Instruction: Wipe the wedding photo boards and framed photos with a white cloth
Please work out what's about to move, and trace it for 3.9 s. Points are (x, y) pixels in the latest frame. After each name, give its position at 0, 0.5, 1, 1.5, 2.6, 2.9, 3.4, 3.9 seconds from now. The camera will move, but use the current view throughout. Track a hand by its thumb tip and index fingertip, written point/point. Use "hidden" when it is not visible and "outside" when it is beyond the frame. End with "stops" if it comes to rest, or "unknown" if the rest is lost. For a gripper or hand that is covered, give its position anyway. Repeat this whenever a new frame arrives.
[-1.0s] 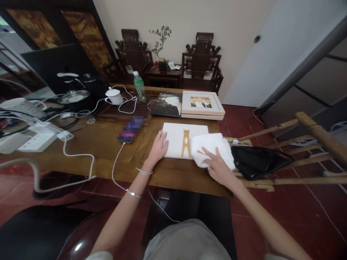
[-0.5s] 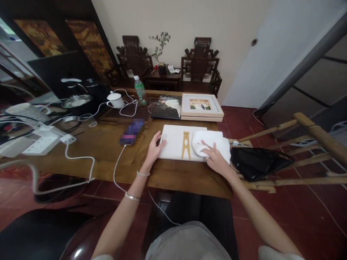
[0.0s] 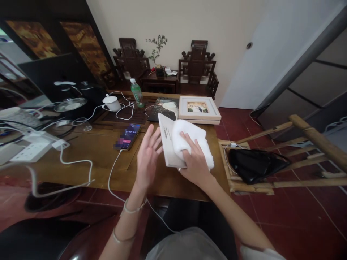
white cloth: (192, 142) (210, 178) (224, 148) (225, 150) (207, 166) stops
white wedding photo board: (169, 141) (196, 145) (189, 175) (164, 165) (154, 146) (154, 144) (156, 134) (160, 121)
left hand: (150, 146)/(153, 125) (169, 158)/(157, 147) (174, 190)/(170, 179) (155, 178)/(149, 169) (155, 160)/(150, 156) (155, 159)/(149, 153) (157, 146)/(152, 146) (162, 131)/(163, 132)
right hand: (177, 164)/(177, 161) (212, 146)/(219, 142) (240, 145)/(228, 145) (219, 167)/(221, 172) (167, 124)/(169, 117) (166, 120)/(166, 114) (172, 109)/(167, 107) (171, 110)/(168, 105)

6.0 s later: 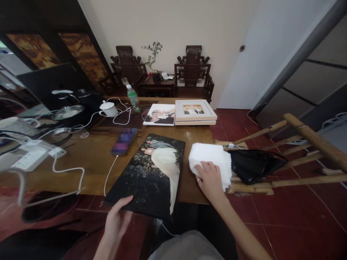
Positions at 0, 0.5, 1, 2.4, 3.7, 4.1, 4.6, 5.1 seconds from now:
white cloth: (210, 162) (240, 156) (246, 157) (207, 163) (207, 163) (207, 164) (207, 162) (201, 136)
dark wedding photo board: (150, 173) hidden hidden (177, 152) stops
right hand: (199, 174)/(194, 168) (245, 151)/(247, 157) (241, 161)/(250, 171) (213, 181)/(195, 176) (209, 182)/(195, 177) (209, 181)/(195, 177) (209, 179)/(195, 173) (202, 147)/(190, 139)

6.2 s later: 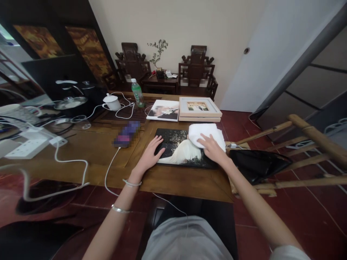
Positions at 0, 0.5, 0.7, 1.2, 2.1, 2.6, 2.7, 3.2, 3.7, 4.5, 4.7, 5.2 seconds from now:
white cloth: (207, 136) (209, 154) (207, 135) (209, 153) (205, 135) (201, 153) (199, 142) (199, 138) (196, 148) (192, 159) (194, 142) (194, 141)
right hand: (209, 149)/(196, 141) (214, 173)/(197, 166) (209, 147)/(196, 139) (214, 170)/(198, 166) (205, 147)/(192, 140) (204, 170)/(187, 165) (202, 156)/(186, 150) (200, 151)/(186, 146) (201, 164)/(184, 159) (198, 175)/(180, 174) (197, 156)/(182, 152) (194, 154)/(180, 149)

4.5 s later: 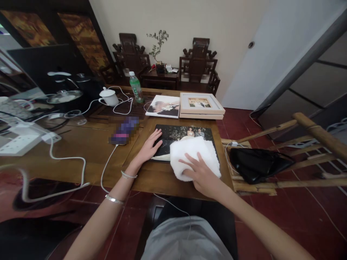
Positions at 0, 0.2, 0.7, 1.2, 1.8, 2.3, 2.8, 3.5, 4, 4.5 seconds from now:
white cloth: (194, 158) (196, 141) (195, 139) (195, 138) (187, 160) (187, 125) (185, 155) (169, 149) (187, 130) (182, 125)
left hand: (163, 141)/(164, 132) (163, 141)/(164, 133) (163, 141)/(164, 133) (162, 141)/(164, 133) (162, 141)/(164, 133) (162, 141)/(164, 133) (163, 140)/(165, 133) (153, 133)/(157, 125) (162, 140)/(164, 133) (162, 140)/(164, 133)
right hand: (200, 176)/(181, 174) (199, 156)/(183, 151) (196, 153)/(181, 148) (197, 151)/(182, 145) (191, 178)/(173, 177) (186, 133)/(174, 127) (189, 172)/(170, 169) (169, 164)/(155, 168) (184, 140)/(172, 134) (182, 135)/(169, 129)

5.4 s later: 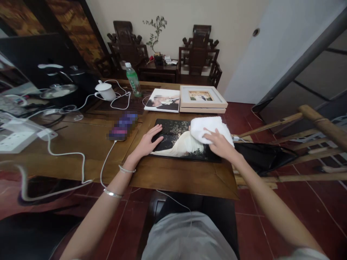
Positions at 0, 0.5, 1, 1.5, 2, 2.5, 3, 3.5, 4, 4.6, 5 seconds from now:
white cloth: (211, 131) (213, 135) (214, 149) (209, 126) (206, 152) (204, 122) (200, 159) (198, 121) (195, 161) (195, 121) (188, 158)
right hand: (215, 145)/(200, 140) (217, 149)/(202, 144) (218, 167)/(200, 164) (210, 137)/(197, 132) (212, 172)/(193, 170) (203, 132)/(191, 126) (204, 180)/(187, 179) (197, 130)/(186, 125) (198, 181)/(180, 180) (193, 129)/(180, 124) (186, 175)/(172, 173)

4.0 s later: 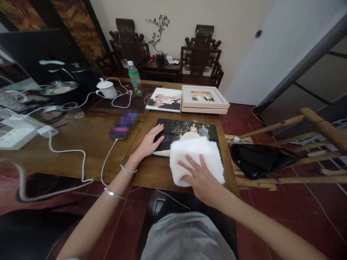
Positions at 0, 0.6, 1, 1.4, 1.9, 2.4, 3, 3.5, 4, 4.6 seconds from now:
white cloth: (196, 161) (196, 121) (189, 158) (190, 128) (187, 137) (186, 137) (170, 140) (198, 138) (168, 118) (212, 131)
left hand: (165, 136)/(166, 127) (165, 136)/(166, 127) (163, 135)/(166, 126) (163, 135)/(166, 127) (162, 135)/(166, 127) (162, 135)/(166, 127) (150, 128)/(155, 117) (164, 136)/(167, 128) stops
right hand: (198, 181)/(181, 180) (194, 129)/(182, 124) (187, 175)/(173, 173) (188, 139)/(175, 134) (184, 150)/(171, 146) (185, 150)/(170, 147) (166, 155)/(154, 155) (201, 154)/(185, 151) (163, 124)/(152, 121) (212, 143)/(199, 138)

